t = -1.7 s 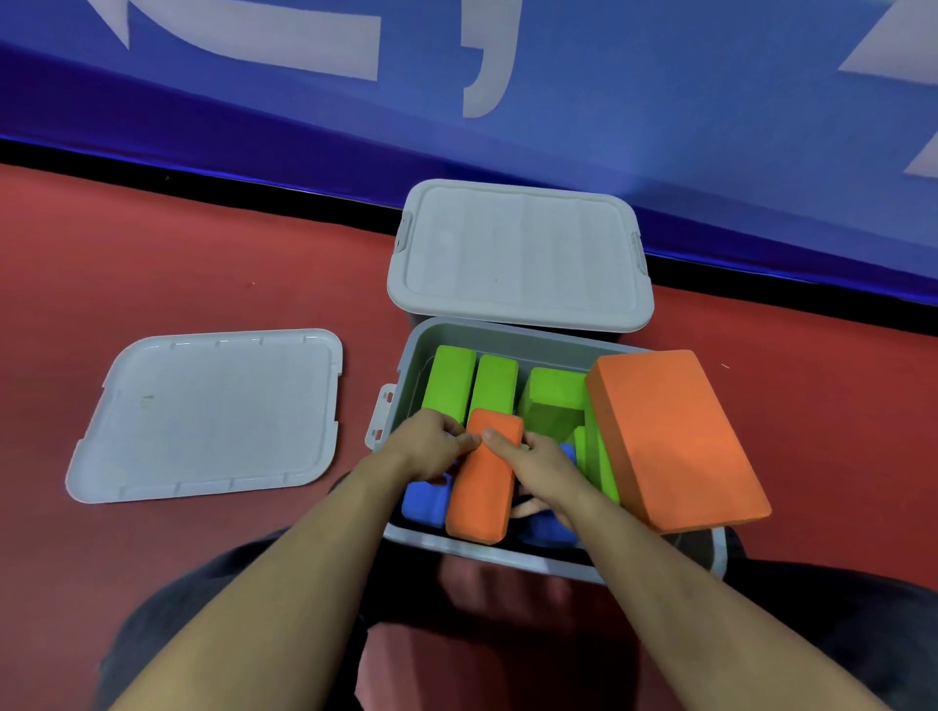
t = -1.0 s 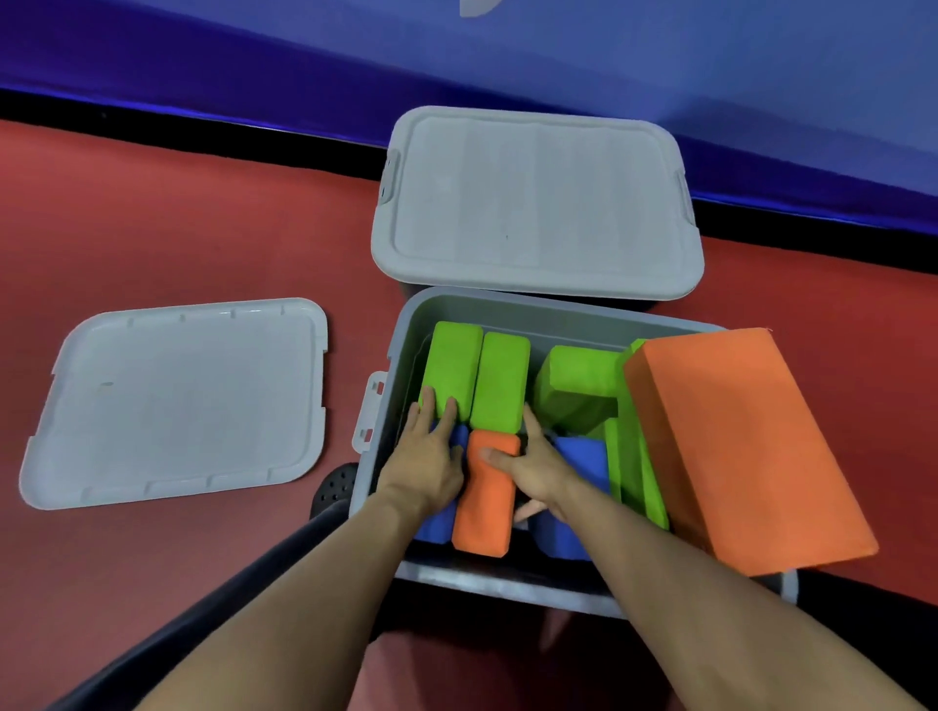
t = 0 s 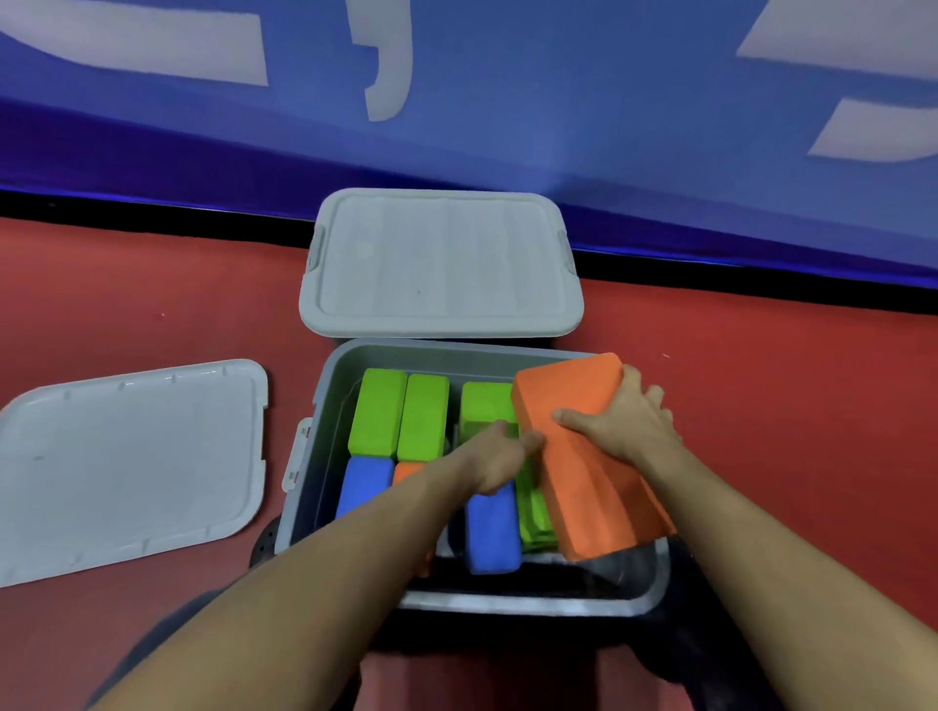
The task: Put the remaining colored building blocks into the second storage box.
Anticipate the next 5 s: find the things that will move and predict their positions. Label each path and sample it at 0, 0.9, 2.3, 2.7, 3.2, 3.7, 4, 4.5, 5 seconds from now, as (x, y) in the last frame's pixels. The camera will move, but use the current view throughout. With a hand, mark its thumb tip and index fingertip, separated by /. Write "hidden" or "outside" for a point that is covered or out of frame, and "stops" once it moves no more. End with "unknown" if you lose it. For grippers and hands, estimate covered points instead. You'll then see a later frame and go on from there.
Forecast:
orange foam block: (589, 457) (514, 400) (372, 314) (374, 320) (362, 305) (359, 300) (358, 299) (429, 338) (468, 381)
green foam block: (487, 406) hidden (484, 410) (484, 402) (497, 389) (499, 347) (526, 316) (591, 388) (613, 387)
left hand: (541, 427)/(509, 427) (458, 313)/(442, 325) (387, 305)/(358, 323) (387, 308)/(358, 329) (374, 295)/(350, 320) (369, 290)/(346, 311) (363, 289)/(340, 310) (438, 333)/(411, 342) (491, 369)/(451, 391)
right hand: (553, 416)/(627, 369) (533, 341)/(543, 324) (490, 416)/(510, 370) (485, 409)/(505, 358) (489, 375)/(518, 330) (472, 315)/(502, 274) (526, 261)/(565, 258) (642, 399)/(675, 420) (660, 424)/(710, 435)

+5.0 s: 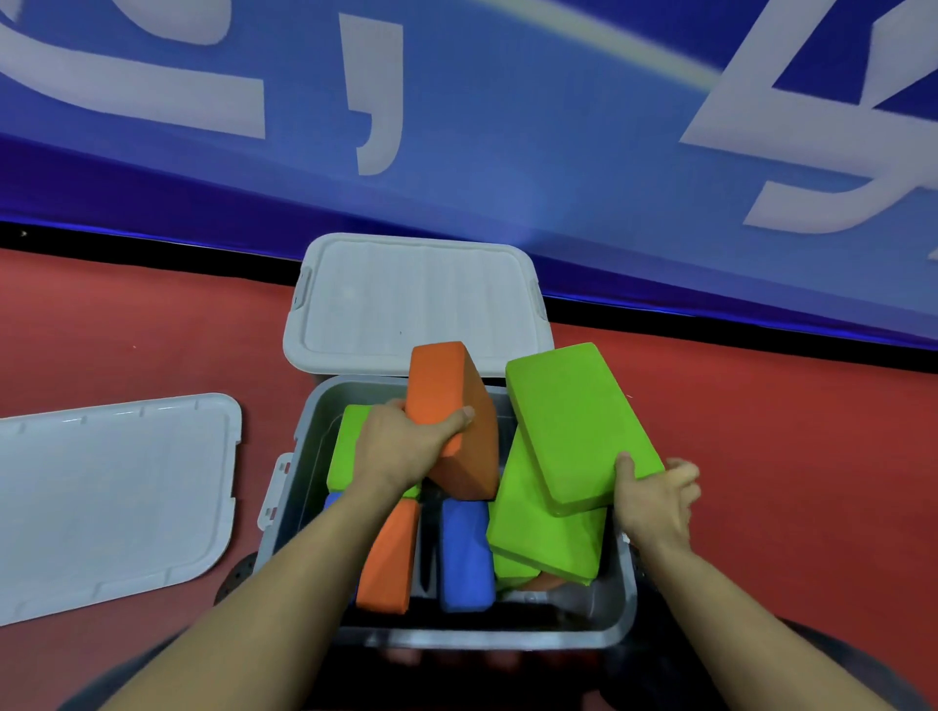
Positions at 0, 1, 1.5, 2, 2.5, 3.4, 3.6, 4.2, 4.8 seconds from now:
orange foam block: (451, 418) (454, 423) (444, 437) (440, 462) (439, 455) (446, 456) stops
blue foam block: (466, 554) (466, 554) (466, 554) (466, 554) (466, 554) (453, 550) (439, 551) stops
left hand: (473, 407)/(435, 427) (429, 414)/(441, 417) (428, 436)/(418, 435) (420, 453)/(364, 422) (419, 464)/(363, 428) (406, 530)/(335, 488) (397, 528)/(330, 471) (397, 529)/(347, 473) (403, 525)/(347, 472)
right hand: (624, 459)/(668, 470) (451, 383)/(453, 395) (440, 406)/(442, 412) (435, 439)/(444, 443) (433, 454)/(452, 441) (430, 554)/(478, 557) (410, 536)/(455, 540) (417, 538)/(437, 543) (421, 523)/(470, 492)

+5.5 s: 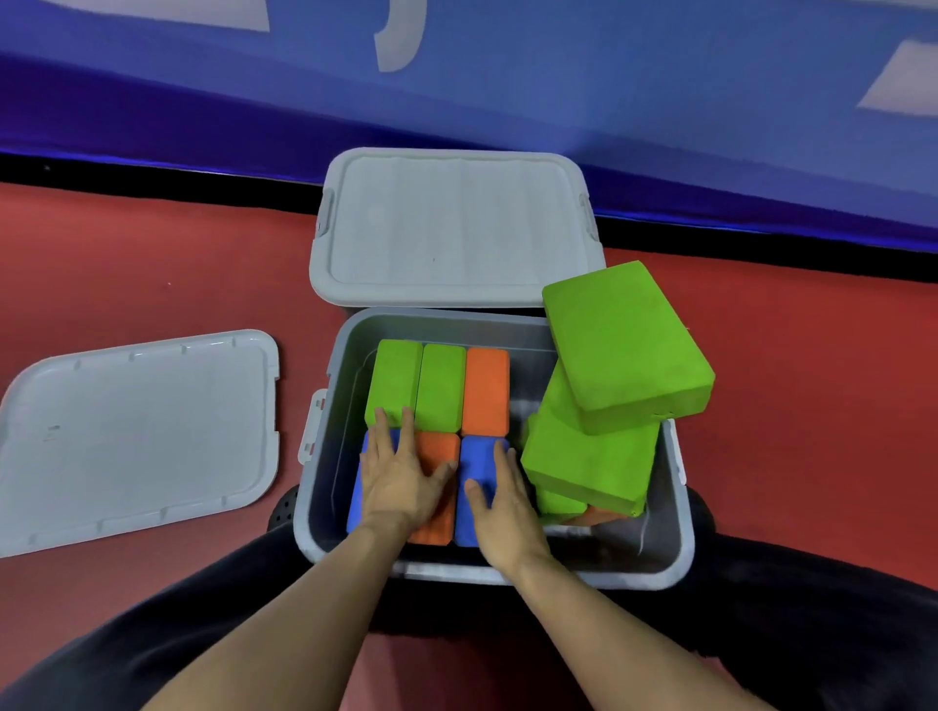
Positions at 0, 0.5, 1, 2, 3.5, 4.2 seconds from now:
green foam block: (627, 344) (627, 344) (622, 344) (507, 309) (445, 280) (462, 305)
green foam block: (591, 447) (591, 447) (591, 447) (591, 447) (469, 437) (439, 440)
green foam block: (557, 501) (557, 501) (557, 501) (557, 501) (557, 501) (556, 469)
left hand: (453, 456)/(400, 404) (541, 348)/(493, 302) (614, 393)/(582, 354) (551, 347)/(488, 299) (449, 279)/(409, 289) (467, 289)/(434, 301)
right hand: (469, 480)/(500, 442) (585, 383)/(599, 322) (659, 361)/(694, 343) (570, 345)/(577, 310) (499, 427)/(520, 424) (532, 442)/(584, 430)

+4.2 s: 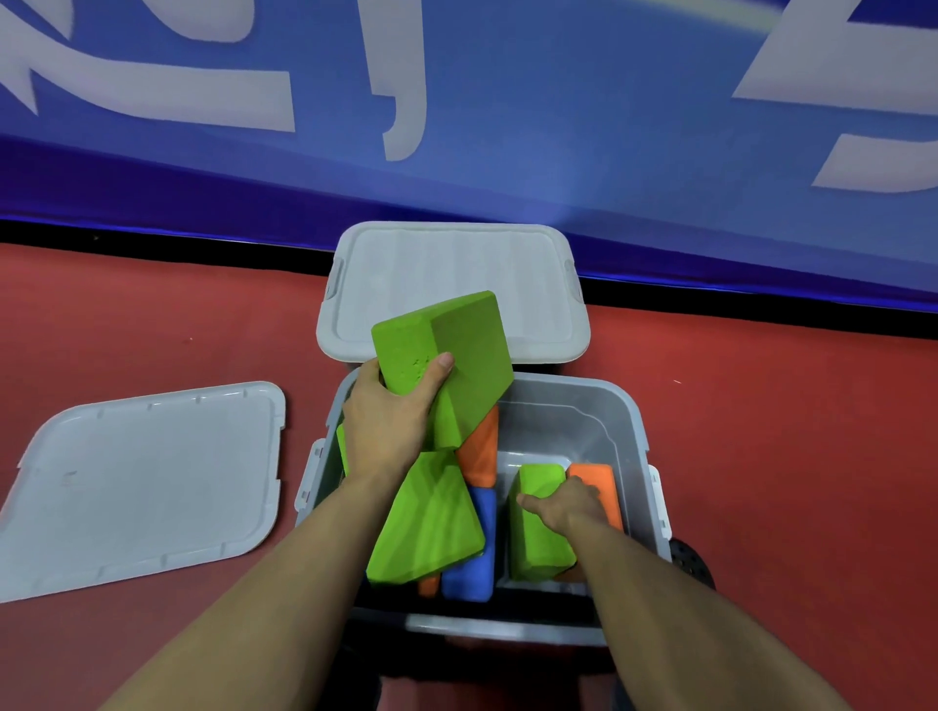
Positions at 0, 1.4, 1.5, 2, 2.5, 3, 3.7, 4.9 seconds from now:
green foam block: (444, 364) (446, 350) (448, 351) (525, 384) (593, 496) (569, 522) (523, 544) (518, 550)
green foam block: (539, 520) (518, 454) (517, 454) (523, 439) stops
left hand: (443, 352)/(417, 361) (450, 335)/(430, 350) (456, 335)/(433, 351) (499, 341)/(514, 367) (532, 377)/(537, 430) (510, 388)/(501, 428) (491, 383)/(477, 420) (505, 387)/(483, 434)
right hand: (517, 493)/(569, 482) (514, 434)/(535, 446) (520, 419)/(546, 427) (512, 371)/(547, 318) (578, 470)/(613, 426) (549, 494)/(588, 456) (497, 534)/(549, 482) (566, 503)/(625, 488)

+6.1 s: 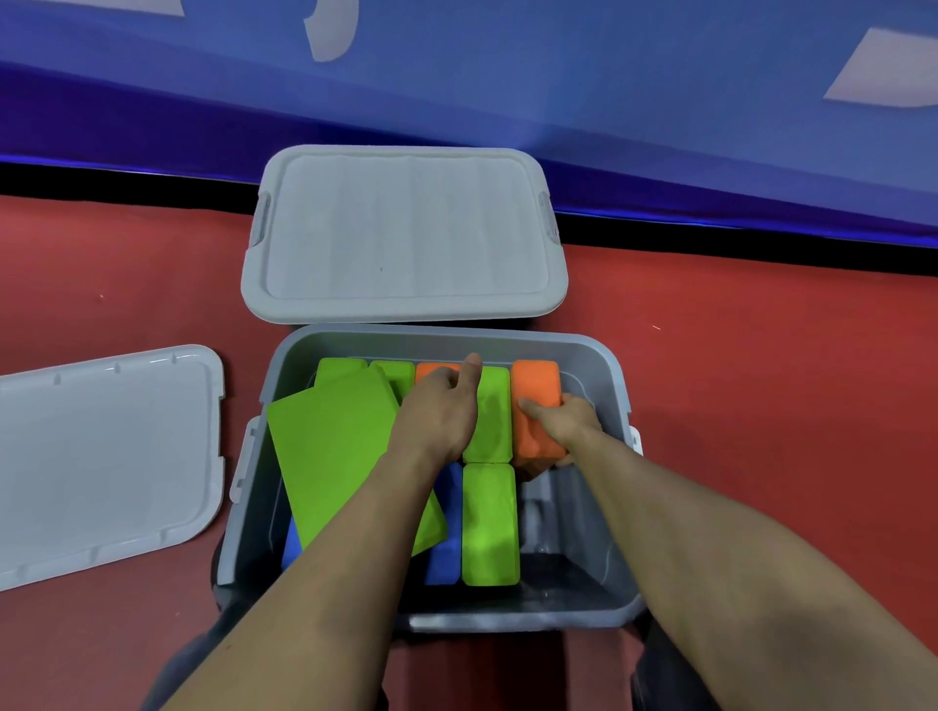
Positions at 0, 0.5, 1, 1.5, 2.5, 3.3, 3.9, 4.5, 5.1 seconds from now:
green foam block: (349, 462) (349, 462) (363, 480) (369, 466) (620, 500) (566, 528) (542, 526) (545, 528) (543, 551)
left hand: (473, 348)/(468, 401) (464, 355)/(458, 402) (390, 375)/(365, 383) (352, 413)/(268, 424) (609, 427)/(614, 427) (513, 457)/(498, 472) (500, 457)/(481, 457) (492, 458)/(465, 452) (323, 394)/(294, 361)
right hand: (514, 399)/(541, 408) (511, 405)/(545, 413) (395, 407)/(419, 418) (380, 395)/(388, 425) (622, 466)/(616, 410) (565, 493)/(564, 491) (531, 498)/(542, 468) (531, 487)/(553, 447) (412, 431)/(428, 375)

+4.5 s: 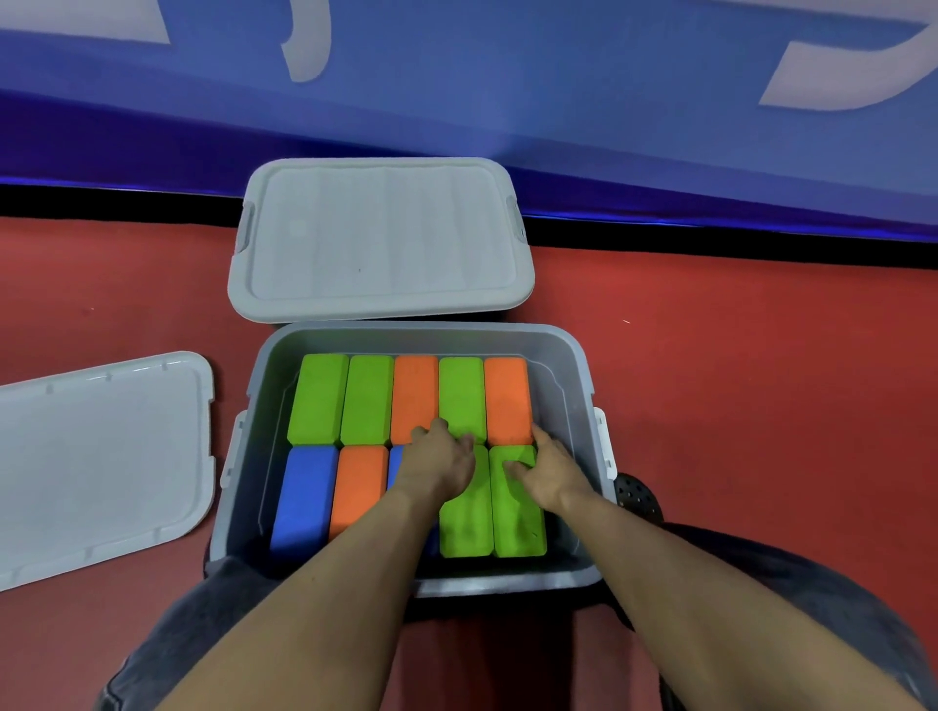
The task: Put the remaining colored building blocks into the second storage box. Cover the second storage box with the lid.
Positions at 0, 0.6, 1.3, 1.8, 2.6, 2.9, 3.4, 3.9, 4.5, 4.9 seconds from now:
green foam block: (517, 501) (516, 522) (516, 522) (516, 522) (516, 522) (516, 522) (516, 522) (516, 522) (516, 522) hidden
light gray plastic box lid: (54, 475) (54, 475) (54, 475) (57, 474) outside (65, 346) (298, 190) (464, 270) (439, 395) (427, 449)
left hand: (464, 435)/(441, 433) (304, 375)/(277, 349) (88, 489)/(69, 487) (109, 514)/(144, 526) outside/(29, 435) outside/(27, 338) (235, 249)/(286, 288) (374, 337)/(339, 304) (288, 461)/(272, 384) (249, 512)/(246, 452)
right hand: (503, 464)/(524, 429) (386, 408)/(401, 359) (122, 466)/(132, 423) (149, 510)/(149, 474) (39, 445)/(79, 426) (15, 316)/(56, 331) (315, 223)/(326, 264) (467, 331)/(589, 291) (587, 420)/(680, 393) (550, 478)/(642, 490)

